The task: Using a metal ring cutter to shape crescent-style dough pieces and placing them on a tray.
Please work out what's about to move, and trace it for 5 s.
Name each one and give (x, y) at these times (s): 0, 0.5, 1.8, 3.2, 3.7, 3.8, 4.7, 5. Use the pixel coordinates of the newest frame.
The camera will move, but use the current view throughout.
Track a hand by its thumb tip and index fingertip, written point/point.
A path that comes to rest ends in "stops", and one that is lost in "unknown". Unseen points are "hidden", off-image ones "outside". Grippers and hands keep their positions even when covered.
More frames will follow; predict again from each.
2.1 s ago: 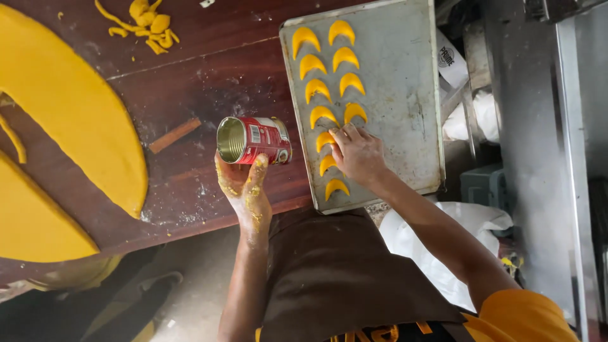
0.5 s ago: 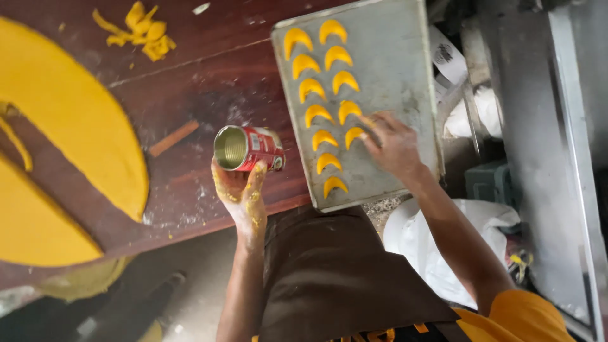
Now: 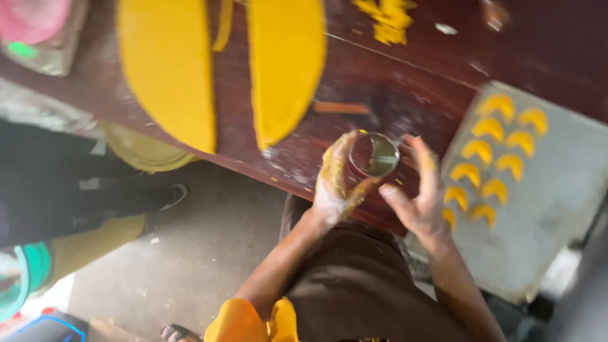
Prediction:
red tin can cutter: (373, 155) (241, 49) outside (257, 83) (338, 103) (348, 107) (369, 129) (375, 143)
yellow dough crescent: hidden hidden hidden (312, 93) (395, 108) (395, 111) (411, 142) (408, 146)
left hand: (376, 179)/(353, 135) (268, 84)/(235, 48) (243, 2)/outside (252, 96)/(258, 74) (317, 109)/(326, 91) (322, 117)/(328, 96) (373, 157)/(353, 113) (373, 166)/(356, 124)
right hand: (387, 179)/(418, 137) (247, 89)/(258, 33) (226, 7)/outside (299, 83)/(315, 62) (392, 107)/(396, 93) (403, 111)/(397, 98) (419, 161)/(425, 156) (417, 159)/(426, 158)

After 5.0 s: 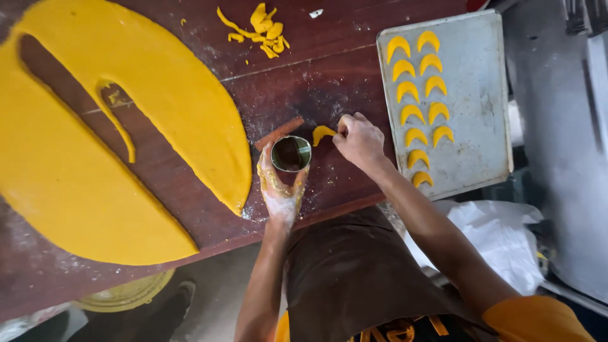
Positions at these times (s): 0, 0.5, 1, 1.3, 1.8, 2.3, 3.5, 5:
red tin can cutter: (291, 154) (273, 153) stops
yellow dough crescent: (322, 132) (321, 126) (307, 131) (319, 130) (341, 139) (352, 157) (440, 153) (449, 141)
left hand: (305, 167)/(268, 145) (296, 182)/(260, 171) (315, 179)/(303, 164) (325, 163)/(302, 145) (335, 150)/(327, 137) (344, 163)/(338, 153) (393, 181)/(388, 169) (419, 140)/(413, 128)
right hand: (337, 136)/(342, 132) (334, 73)/(332, 79) (312, 141)/(297, 120) (323, 138)/(316, 123) (344, 148)/(342, 127) (358, 167)/(355, 146) (435, 163)/(441, 141) (434, 140)/(437, 127)

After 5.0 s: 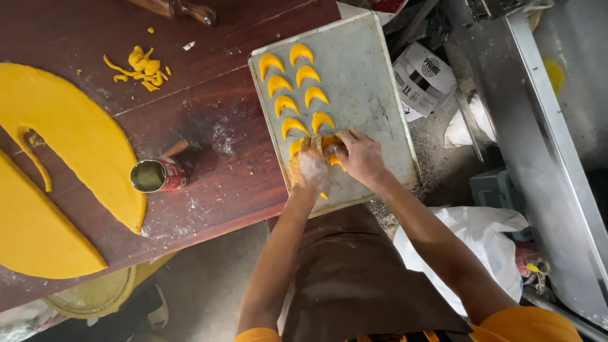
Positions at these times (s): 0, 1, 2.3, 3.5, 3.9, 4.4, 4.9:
red tin can cutter: (159, 175) (159, 175) (159, 175) (21, 140) (23, 138) (27, 136) (43, 140)
yellow dough crescent: (330, 141) (278, 118) stops
left hand: (328, 149)/(321, 137) (310, 147)/(303, 136) (138, 216)/(119, 209) (43, 146)/outside (44, 146)/outside (53, 152)/(4, 143) (60, 150)/(5, 146)
right hand: (336, 148)/(338, 134) (347, 136)/(350, 123) (203, 196)/(194, 147) (24, 159)/outside (25, 155)/outside (24, 153)/outside (41, 155)/(18, 124)

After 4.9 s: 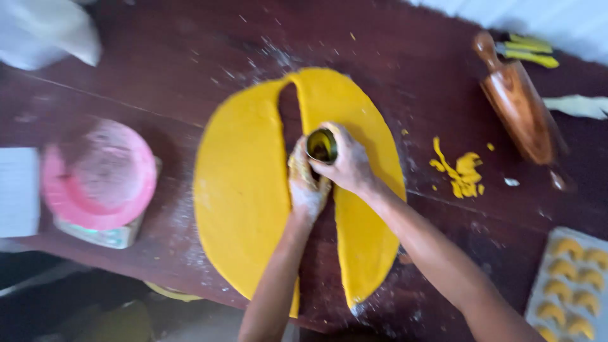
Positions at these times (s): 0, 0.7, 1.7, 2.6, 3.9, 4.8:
red tin can cutter: (322, 147) (327, 150) (327, 144) (317, 136) (373, 193) (541, 299)
left hand: (325, 164)/(301, 136) (331, 170)/(307, 140) (329, 162)/(306, 134) (325, 153)/(296, 127) (402, 225)/(357, 184) (501, 292)/(486, 261)
right hand: (310, 160)/(325, 124) (316, 166)/(331, 124) (312, 162)/(329, 119) (305, 152)/(320, 112) (385, 201)/(401, 168) (510, 261)/(532, 252)

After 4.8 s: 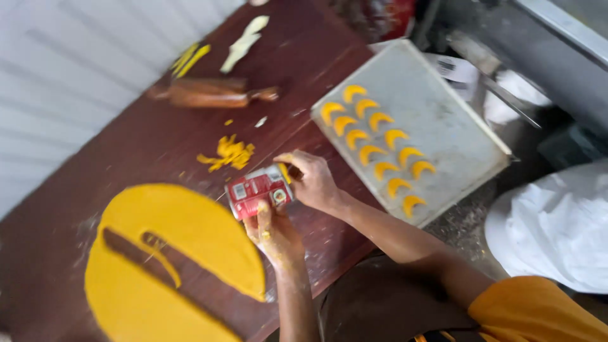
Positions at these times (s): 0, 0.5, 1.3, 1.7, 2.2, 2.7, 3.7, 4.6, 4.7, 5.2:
red tin can cutter: (259, 192) (360, 162) (297, 201) (315, 203) stops
yellow dough crescent: (285, 172) (368, 158) (349, 168) (354, 167) (345, 181) (357, 185) (331, 193) (307, 193) (305, 192) (323, 209)
left hand: (263, 205)/(249, 194) (342, 179)/(337, 169) (316, 212)/(278, 202) (323, 224)/(279, 209) (332, 239)/(318, 225) (353, 195)/(343, 185) (314, 197)/(330, 192) (295, 205)/(302, 196) (292, 204)/(301, 194) (309, 222)/(321, 210)
right hand: (280, 174)/(279, 158) (374, 160)/(372, 154) (352, 170)/(354, 157) (358, 173)/(355, 157) (355, 183)/(351, 168) (362, 191)/(355, 178) (346, 149)/(336, 134) (345, 177)/(338, 177) (344, 161)/(341, 167) (331, 221)/(317, 198)

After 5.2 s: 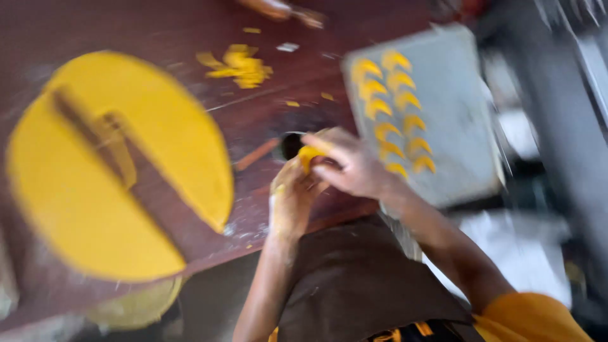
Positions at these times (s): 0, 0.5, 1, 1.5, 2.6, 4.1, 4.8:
yellow dough crescent: (310, 153) (409, 200) (424, 191) (424, 191) (424, 191) (422, 187) (434, 184)
left hand: (292, 164)/(307, 155) (394, 205)/(396, 200) (413, 195)/(407, 179) (412, 176)/(411, 168) (399, 155)/(394, 140) (410, 198)/(406, 183) (410, 171)/(403, 155)
right hand: (316, 167)/(306, 139) (408, 210)/(404, 191) (428, 200)/(430, 186) (433, 192)/(438, 181) (429, 159)/(434, 145) (424, 200)/(420, 183) (422, 175)/(428, 156)

